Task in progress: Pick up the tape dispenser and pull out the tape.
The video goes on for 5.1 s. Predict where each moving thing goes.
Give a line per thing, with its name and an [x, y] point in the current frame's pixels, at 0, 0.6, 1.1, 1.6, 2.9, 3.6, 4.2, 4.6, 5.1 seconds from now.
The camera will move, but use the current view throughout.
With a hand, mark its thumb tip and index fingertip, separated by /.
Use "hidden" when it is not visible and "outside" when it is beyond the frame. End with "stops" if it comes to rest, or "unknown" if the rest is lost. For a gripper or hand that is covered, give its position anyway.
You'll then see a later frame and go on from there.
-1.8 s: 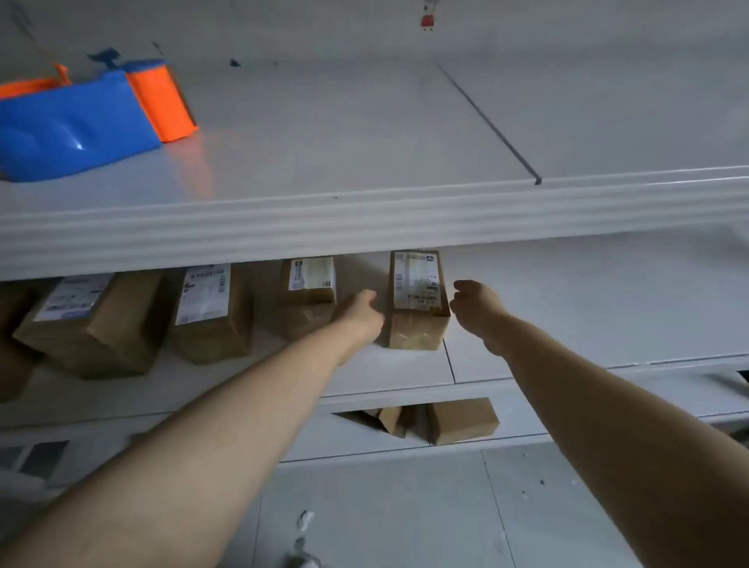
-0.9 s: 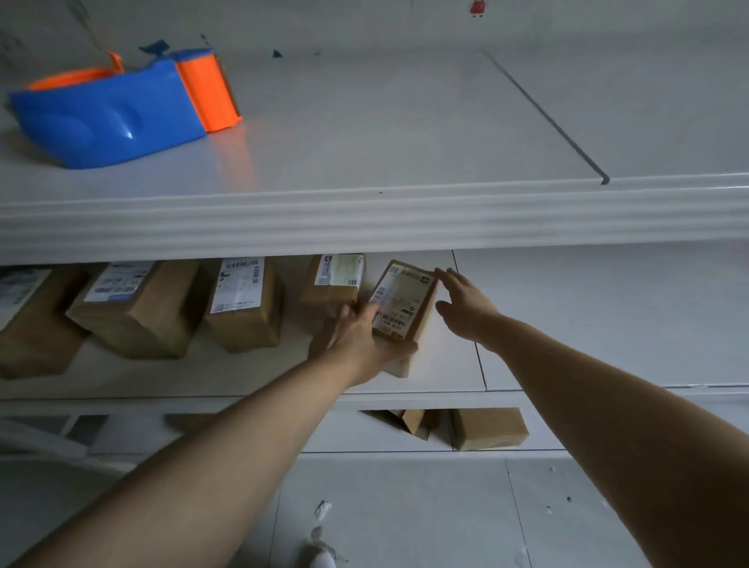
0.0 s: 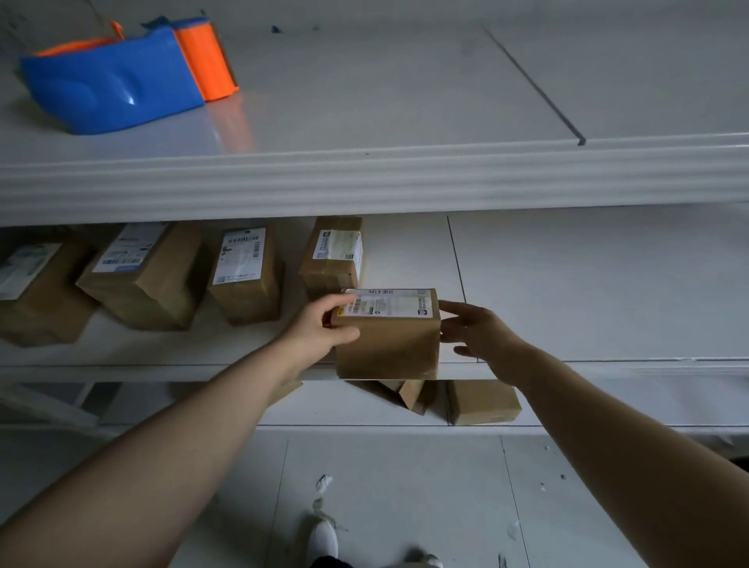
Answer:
small taped cardboard box with shipping label: [387, 333] [391, 317] [396, 324] [402, 317] [407, 308] stops
blue and orange tape dispenser: [129, 80] [129, 80] [129, 80] [129, 80] [129, 80] [144, 72] [184, 84] [114, 108] [208, 333]
left hand: [357, 334]/[358, 295] [361, 344]/[350, 317] [399, 309]/[373, 298] [382, 283]/[367, 264] [355, 284]/[376, 278] [73, 96]/[59, 36] [157, 129]/[95, 46] [47, 216]/outside [142, 450]/[157, 336]
right hand: [442, 330]/[434, 304] [434, 317]/[431, 287] [421, 297]/[436, 304] [434, 291]/[436, 312] [447, 285]/[404, 276] [274, 163]/[226, 137] [289, 124]/[253, 111] [260, 179]/[217, 150] [314, 353]/[270, 343]

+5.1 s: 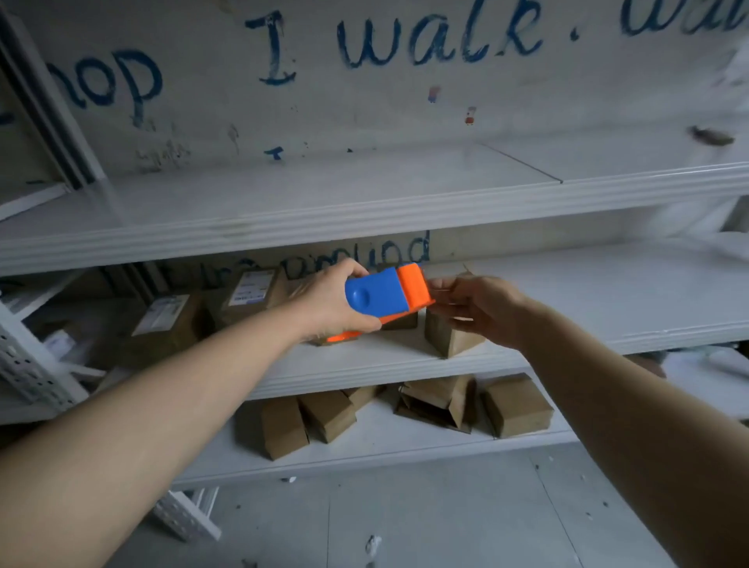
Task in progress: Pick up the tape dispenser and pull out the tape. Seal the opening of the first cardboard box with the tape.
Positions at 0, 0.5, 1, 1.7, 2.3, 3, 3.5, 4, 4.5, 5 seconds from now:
small taped cardboard box with shipping label: [452, 331] [452, 331] [452, 331] [452, 331] [452, 331] [452, 331] [463, 312] [452, 323] stops
blue and orange tape dispenser: [374, 299] [420, 326] [423, 324] [415, 304] [420, 303] [419, 305] [419, 308] [403, 315] [406, 309] [378, 315]
left hand: [387, 329]/[372, 283] [425, 354]/[415, 314] [426, 339]/[424, 302] [427, 314]/[423, 275] [432, 310]/[429, 272] [429, 314]/[430, 276] [427, 315]/[431, 279] [412, 321]/[413, 280] [405, 314]/[417, 279] [373, 321]/[396, 287]
right hand: [449, 293]/[426, 288] [464, 307]/[460, 316] [466, 306]/[464, 312] [502, 268]/[500, 274] [496, 274]/[495, 280] [489, 286]/[488, 293] [486, 291]/[469, 256] [463, 321]/[438, 275] [473, 323]/[448, 277] [472, 322]/[447, 276]

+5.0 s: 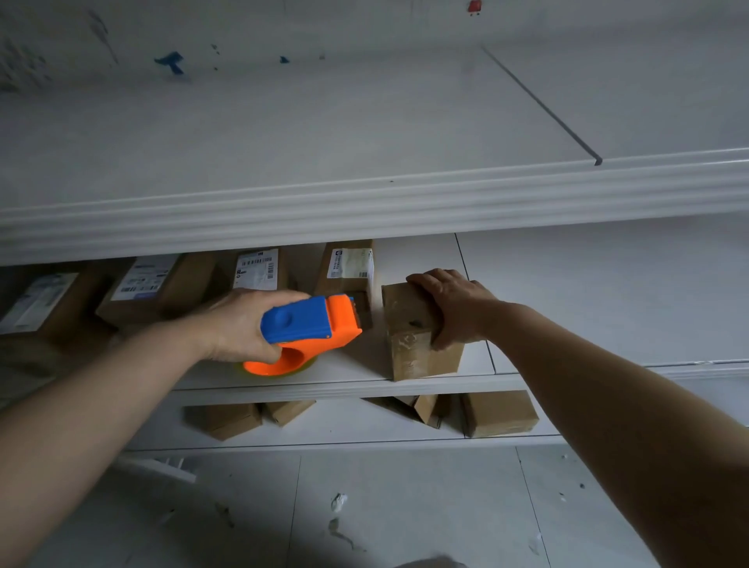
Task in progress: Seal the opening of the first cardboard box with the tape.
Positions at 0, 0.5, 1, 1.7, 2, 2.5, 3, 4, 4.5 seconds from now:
small taped cardboard box with shipping label: [419, 331] [422, 333] [425, 341] [431, 342] stops
blue and orange tape dispenser: [303, 329] [331, 341] [385, 315] [316, 315] [318, 326] [335, 336] [336, 341] [349, 309] [322, 328]
left hand: [278, 354]/[319, 299] [317, 367]/[347, 318] [365, 339]/[394, 269] [272, 330]/[324, 276] [279, 339]/[327, 286] [299, 344]/[343, 296] [305, 356]/[342, 303] [301, 326]/[346, 258] [277, 346]/[320, 283]
right hand: [432, 348]/[408, 273] [405, 354]/[390, 272] [448, 363]/[449, 282] [452, 362]/[452, 282] [454, 363]/[453, 283] [411, 388]/[402, 298] [397, 363]/[385, 289] [446, 365]/[449, 278] [448, 365]/[449, 279]

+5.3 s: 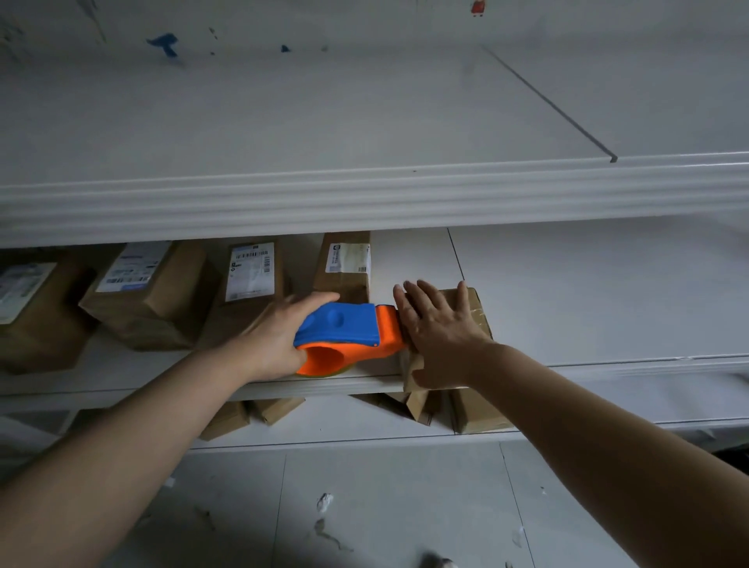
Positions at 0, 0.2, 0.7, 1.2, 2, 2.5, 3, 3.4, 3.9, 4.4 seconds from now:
small taped cardboard box with shipping label: [446, 337] [413, 327] [422, 363] [421, 350] [424, 352] [400, 342] [428, 344] [422, 336] stops
blue and orange tape dispenser: [344, 335] [345, 313] [417, 320] [290, 316] [312, 338] [334, 315] [378, 305] [304, 308] [322, 315] [325, 320]
left hand: [309, 354]/[340, 292] [303, 337]/[335, 265] [377, 329]/[420, 260] [245, 329]/[283, 268] [273, 349]/[296, 298] [286, 332]/[311, 270] [323, 311]/[364, 250] [258, 314]/[292, 261] [277, 323]/[303, 278] [284, 329]/[306, 285]
right hand: [404, 356]/[394, 281] [410, 352]/[416, 257] [436, 373]/[448, 284] [443, 374]/[443, 290] [384, 397]/[378, 315] [403, 363]/[407, 280] [433, 366]/[442, 277] [434, 364]/[435, 278] [408, 373]/[416, 269] [391, 343]/[389, 266]

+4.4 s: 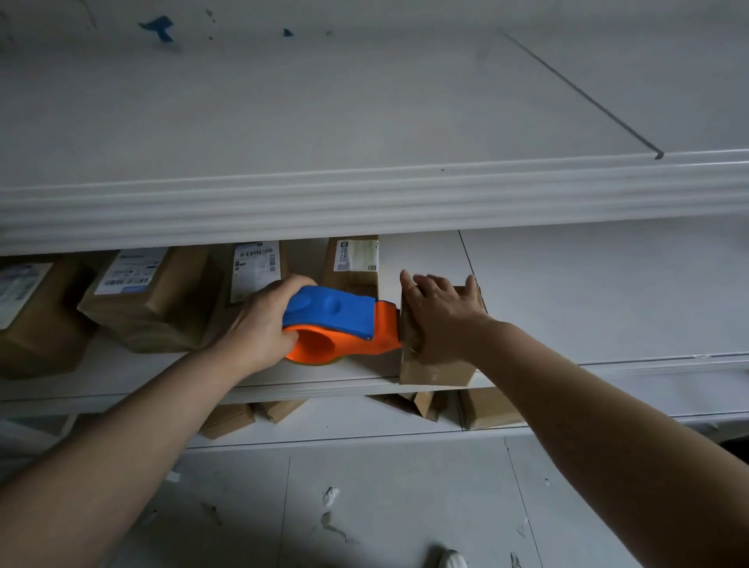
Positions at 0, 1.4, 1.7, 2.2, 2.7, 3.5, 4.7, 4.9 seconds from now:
small taped cardboard box with shipping label: [440, 337] [430, 355] stops
blue and orange tape dispenser: [336, 323] [306, 314] [296, 301] [283, 322] [279, 319] [291, 323] [312, 340] [313, 340]
left hand: [294, 332]/[316, 286] [264, 319]/[293, 275] [247, 304]/[278, 263] [247, 324]/[263, 291] [240, 321]/[263, 286] [253, 327]/[274, 293] [274, 342]/[289, 310] [277, 343]/[289, 312]
right hand: [405, 345]/[401, 265] [453, 387]/[460, 298] [454, 387]/[457, 299] [450, 389]/[451, 300] [450, 388]/[452, 300] [451, 388]/[450, 301] [411, 402]/[404, 324] [414, 409]/[417, 317]

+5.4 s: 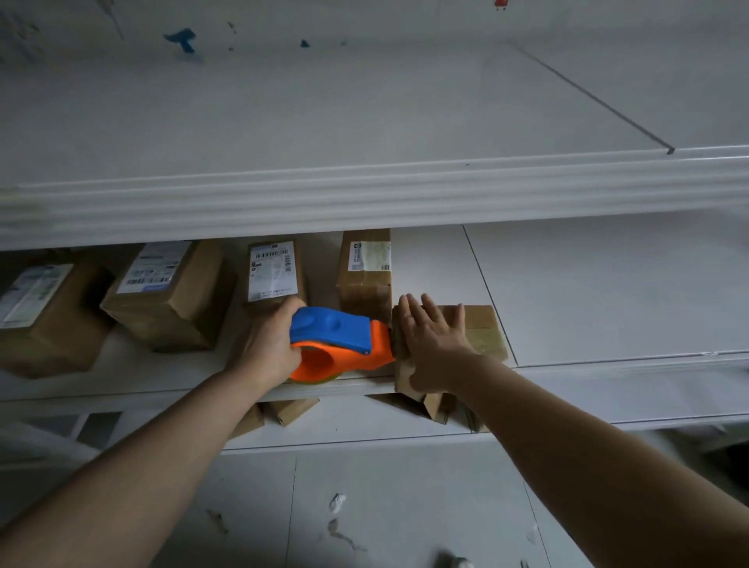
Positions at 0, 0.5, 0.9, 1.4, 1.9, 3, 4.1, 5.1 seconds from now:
small taped cardboard box with shipping label: [448, 348] [440, 356] [439, 348] [440, 349] [441, 352] [452, 346] [450, 345] [474, 350]
blue and orange tape dispenser: [336, 342] [417, 305] [323, 293] [343, 317] [339, 326] [296, 357] [344, 346] [342, 336]
left hand: [305, 347]/[312, 312] [359, 305]/[378, 252] [280, 295]/[296, 248] [298, 319]/[311, 274] [301, 330]/[312, 274] [294, 322]/[332, 306] [310, 354]/[355, 319] [457, 328]/[461, 326]
right hand: [404, 368]/[400, 293] [449, 374]/[464, 283] [448, 371]/[455, 276] [434, 371]/[438, 269] [407, 368]/[410, 277] [439, 372]/[425, 284] [443, 368]/[440, 279] [486, 381]/[475, 288]

